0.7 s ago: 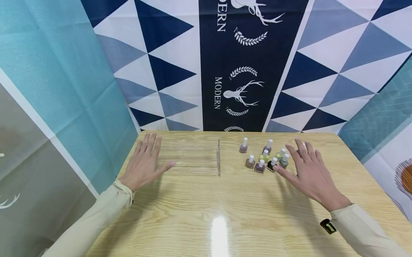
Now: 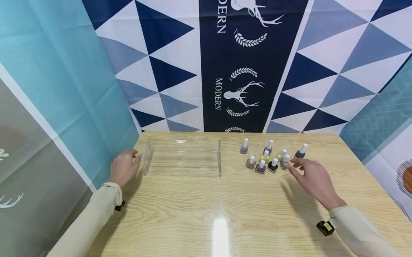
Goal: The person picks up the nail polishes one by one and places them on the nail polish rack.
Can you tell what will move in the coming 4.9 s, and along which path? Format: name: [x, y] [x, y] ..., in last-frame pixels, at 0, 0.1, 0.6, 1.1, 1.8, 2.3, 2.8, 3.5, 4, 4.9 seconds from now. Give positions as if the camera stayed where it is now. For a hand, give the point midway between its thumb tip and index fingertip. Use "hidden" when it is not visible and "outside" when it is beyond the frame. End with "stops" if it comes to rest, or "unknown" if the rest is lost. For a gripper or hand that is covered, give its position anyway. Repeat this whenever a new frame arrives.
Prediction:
left hand: [147, 154] [145, 156] [149, 158] [152, 160] [152, 161] stops
right hand: [296, 165] [296, 164] [298, 160] [294, 159] [293, 157] [293, 157] [295, 159] [298, 158] [298, 154] [293, 152]

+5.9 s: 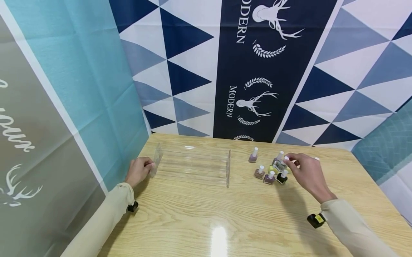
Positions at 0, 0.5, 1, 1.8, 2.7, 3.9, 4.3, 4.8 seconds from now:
gray-green nail polish bottle: [282, 164] [278, 163] [274, 163] [263, 161] [255, 159] [244, 157] [242, 156] [237, 154]
right hand: [292, 159] [289, 158] [285, 157] [273, 155] [264, 153] [254, 150] [251, 149] [245, 148]

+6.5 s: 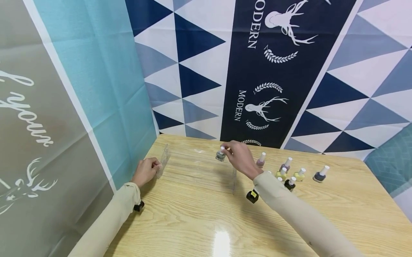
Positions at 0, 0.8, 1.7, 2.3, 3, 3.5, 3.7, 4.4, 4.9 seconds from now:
gray-green nail polish bottle: [221, 155] [208, 153] [193, 149] [184, 148] [177, 146] [175, 148] stops
right hand: [228, 150] [215, 148] [198, 144] [189, 142] [181, 141] [180, 143] [179, 143] [178, 146] [181, 144]

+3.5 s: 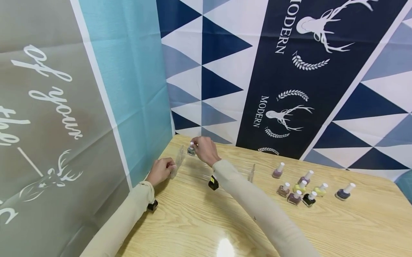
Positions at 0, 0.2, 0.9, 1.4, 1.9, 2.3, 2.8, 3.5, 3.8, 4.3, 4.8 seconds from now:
right hand: [197, 145] [196, 145] [195, 147] [198, 146] [217, 144] [233, 145] [248, 150] [264, 158] [272, 160] [284, 169] [302, 179]

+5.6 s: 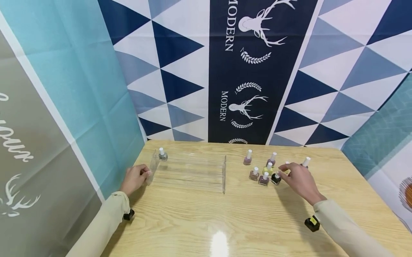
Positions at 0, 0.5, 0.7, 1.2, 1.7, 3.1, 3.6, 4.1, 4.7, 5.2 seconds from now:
black nail polish bottle: [276, 178] [276, 178] [276, 178] [277, 178] [278, 177] [280, 171] [279, 169] [277, 168] [271, 165] [266, 163]
right hand: [286, 171] [285, 172] [284, 172] [285, 173] [287, 172] [290, 167] [290, 164] [287, 163] [282, 160] [276, 158]

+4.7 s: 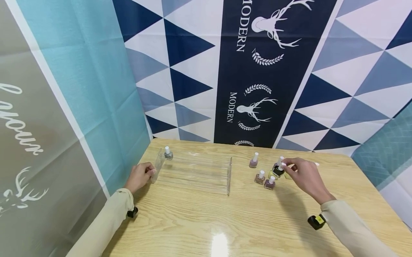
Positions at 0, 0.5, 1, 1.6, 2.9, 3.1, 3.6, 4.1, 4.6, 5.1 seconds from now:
black nail polish bottle: [279, 170] [273, 168] [266, 164] [261, 163] [251, 161] [249, 161] [244, 160] [238, 158] [233, 158] [229, 156]
right hand: [290, 165] [283, 163] [275, 159] [270, 158] [260, 156] [258, 156] [252, 154] [246, 152] [241, 152] [237, 151]

